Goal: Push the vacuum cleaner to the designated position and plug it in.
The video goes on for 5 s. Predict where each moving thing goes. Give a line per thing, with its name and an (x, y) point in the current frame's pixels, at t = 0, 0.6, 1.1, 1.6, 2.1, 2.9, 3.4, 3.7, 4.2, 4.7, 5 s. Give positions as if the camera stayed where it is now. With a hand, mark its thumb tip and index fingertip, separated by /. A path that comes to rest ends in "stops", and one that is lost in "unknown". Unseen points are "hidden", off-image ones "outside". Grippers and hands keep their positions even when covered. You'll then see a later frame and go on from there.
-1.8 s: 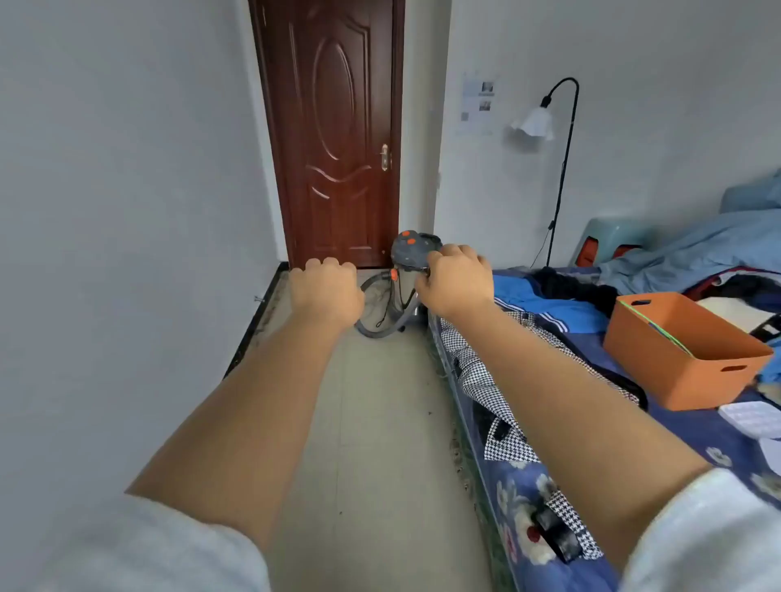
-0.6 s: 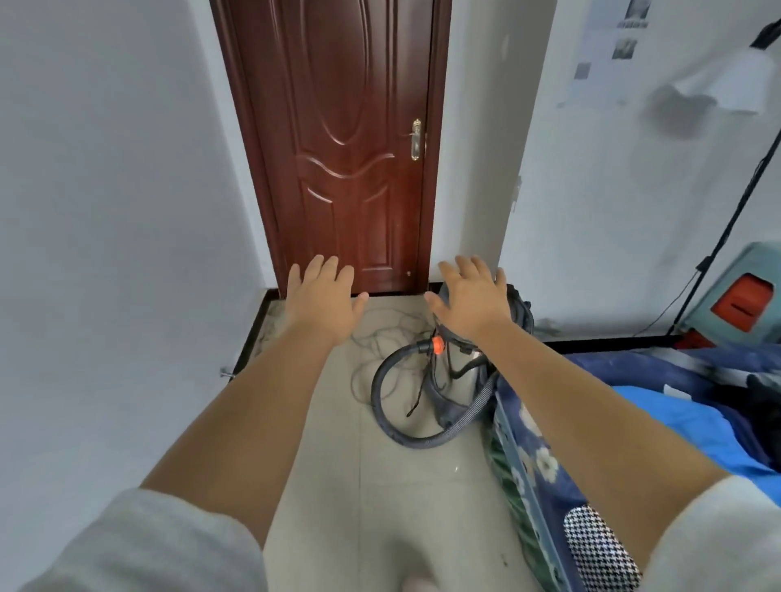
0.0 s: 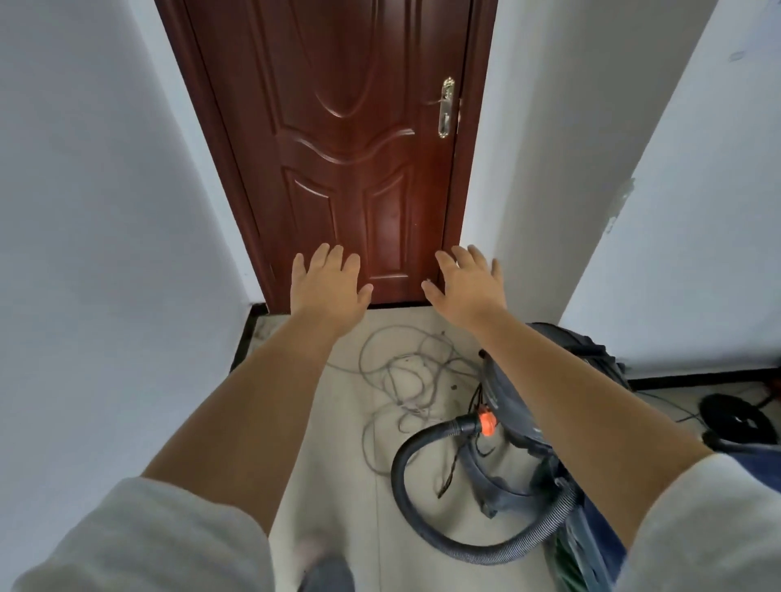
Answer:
grey canister vacuum cleaner: (537, 409) (537, 409) (537, 409) (544, 399) (499, 392) (437, 405) (382, 471) (378, 523) outside outside outside
black power cord with plug: hidden hidden (594, 314) (589, 335) (545, 341) (474, 358) (429, 434) (421, 498) outside outside outside
vacuum hose with black and orange nozzle: (476, 554) (476, 554) (476, 554) (403, 479) (363, 419) (345, 384) (327, 408) (334, 429) (364, 476) (417, 564) outside
left hand: (367, 278)/(353, 245) (463, 205)/(469, 192) (554, 271)/(568, 266) (544, 342)/(555, 349) (507, 333)/(522, 341) (435, 346)/(461, 351) (400, 402)/(413, 422) (402, 452)/(415, 480) outside outside outside
right hand: (426, 280)/(439, 248) (502, 226)/(527, 216) (556, 308)/(583, 312) (555, 360)/(570, 372) (497, 355)/(512, 369) (416, 374)/(430, 385) (355, 435)/(359, 454) (353, 487)/(350, 510) outside outside outside

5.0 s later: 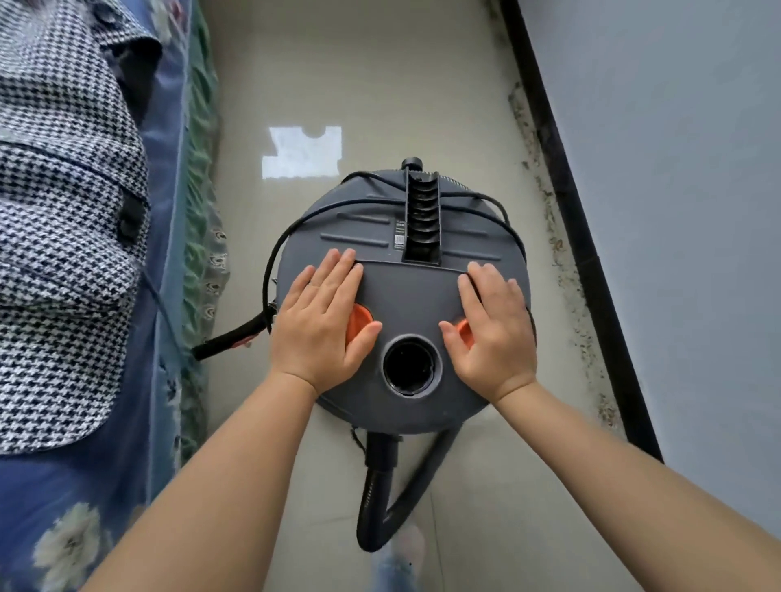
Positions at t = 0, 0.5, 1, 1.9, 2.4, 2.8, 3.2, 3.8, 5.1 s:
grey canister vacuum cleaner: (405, 302) (407, 150) (393, 57) outside outside (346, 13) (343, 8) (351, 33) (348, 52)
black power cord with plug: (366, 201) (383, 27) outside outside outside outside outside outside outside
vacuum hose with black and orange nozzle: (390, 522) (391, 365) (403, 271) (383, 194) (385, 220) (385, 242) (252, 89) (264, 100) (435, 200)
left hand: (380, 300)/(350, 261) (384, 134)/(359, 106) (360, 35)/(335, 21) outside outside outside outside outside outside
right hand: (445, 312)/(465, 273) (442, 126)/(459, 105) (411, 39)/(415, 18) outside outside outside outside outside outside

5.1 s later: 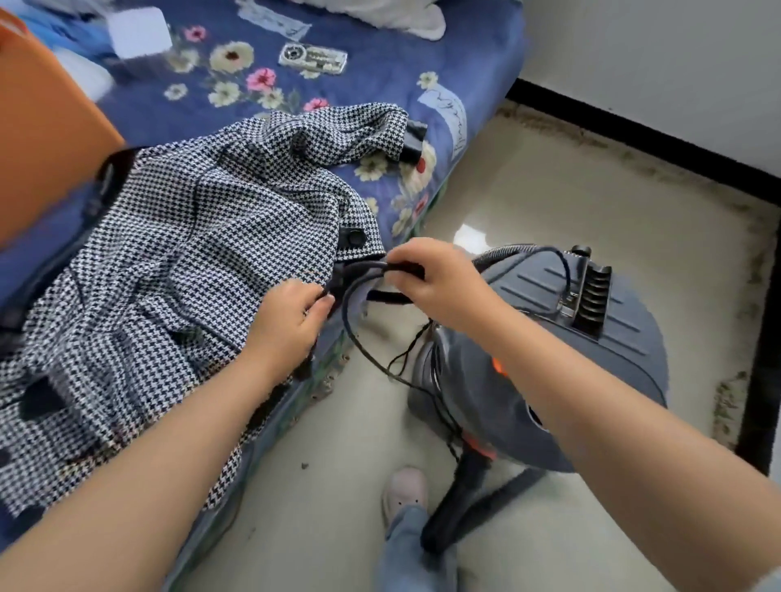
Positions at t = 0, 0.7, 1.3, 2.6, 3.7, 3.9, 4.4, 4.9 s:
black power cord with plug: (360, 271) outside outside outside (422, 482) (437, 477) (491, 520) outside
left hand: (332, 289)/(318, 317) outside outside outside (409, 485)/(412, 480) (431, 473)/(440, 476) (436, 477)/(447, 464) (559, 585)/(545, 571)
right hand: (386, 264)/(380, 260) outside outside outside (498, 544)/(491, 540) (487, 508)/(481, 500) (518, 513)/(515, 517) outside

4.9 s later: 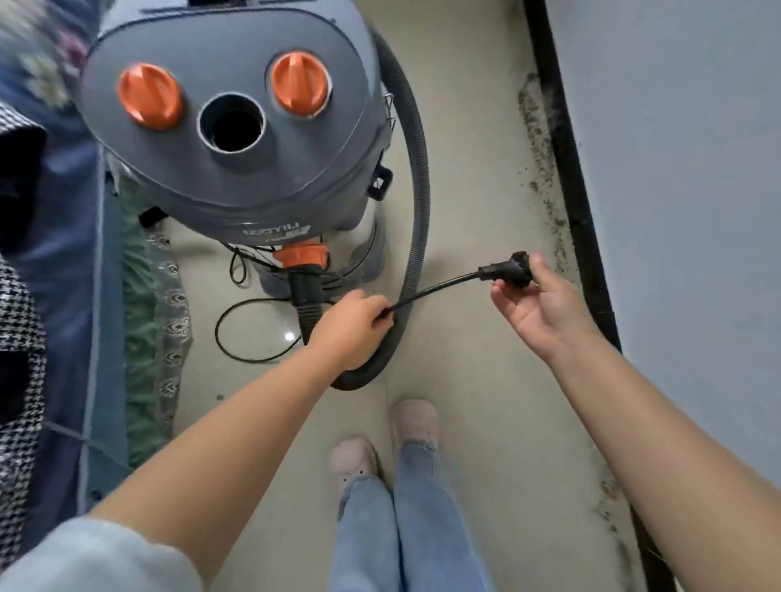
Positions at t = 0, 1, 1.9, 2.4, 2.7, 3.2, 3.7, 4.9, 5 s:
black power cord with plug: (470, 277) outside outside outside outside outside outside outside outside
left hand: (391, 309)/(384, 311) outside outside outside outside outside outside outside outside
right hand: (529, 249)/(514, 261) outside outside outside outside outside outside outside outside

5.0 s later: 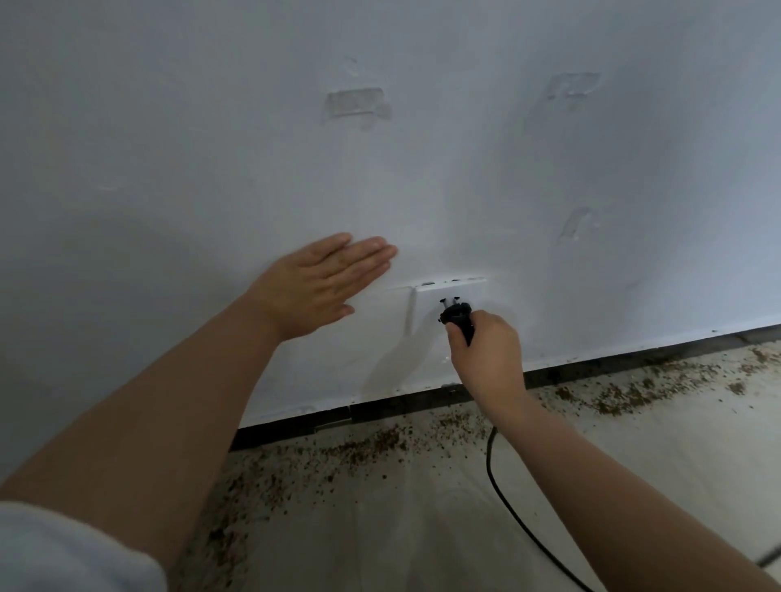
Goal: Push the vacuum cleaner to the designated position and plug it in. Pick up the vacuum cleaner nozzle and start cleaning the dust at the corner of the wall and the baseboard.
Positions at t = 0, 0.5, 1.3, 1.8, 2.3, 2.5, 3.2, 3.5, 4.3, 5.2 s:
left hand: (358, 290)/(393, 244) (366, 288)/(392, 242) (364, 290)/(390, 242) (357, 290)/(390, 242) (450, 309)/(437, 307) (735, 250)/(738, 218) unknown
right hand: (451, 315)/(461, 324) (455, 319)/(464, 328) (443, 302)/(449, 321) (449, 312)/(453, 323) (594, 299)/(589, 299) outside unknown

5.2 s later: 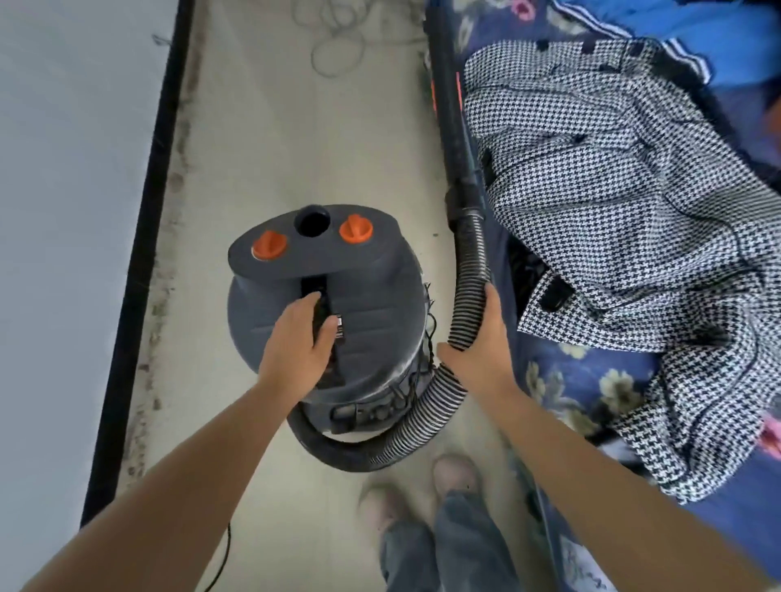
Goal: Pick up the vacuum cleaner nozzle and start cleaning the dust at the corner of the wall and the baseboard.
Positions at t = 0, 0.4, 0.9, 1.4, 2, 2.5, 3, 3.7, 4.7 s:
vacuum hose with black and orange nozzle: (466, 220) (296, 138) (201, 322) (213, 379) (269, 400) (263, 413) outside outside outside
left hand: (331, 312)/(320, 293) (236, 184)/(250, 202) (179, 286)/(193, 306) (185, 316)/(179, 335) (242, 332)/(226, 354) (197, 370)/(195, 397) outside outside outside
right hand: (435, 340)/(482, 279) (388, 332)/(412, 237) (348, 443)/(324, 371) (369, 254)/(367, 261) (349, 229)/(344, 232) (310, 263)/(310, 256) outside outside outside

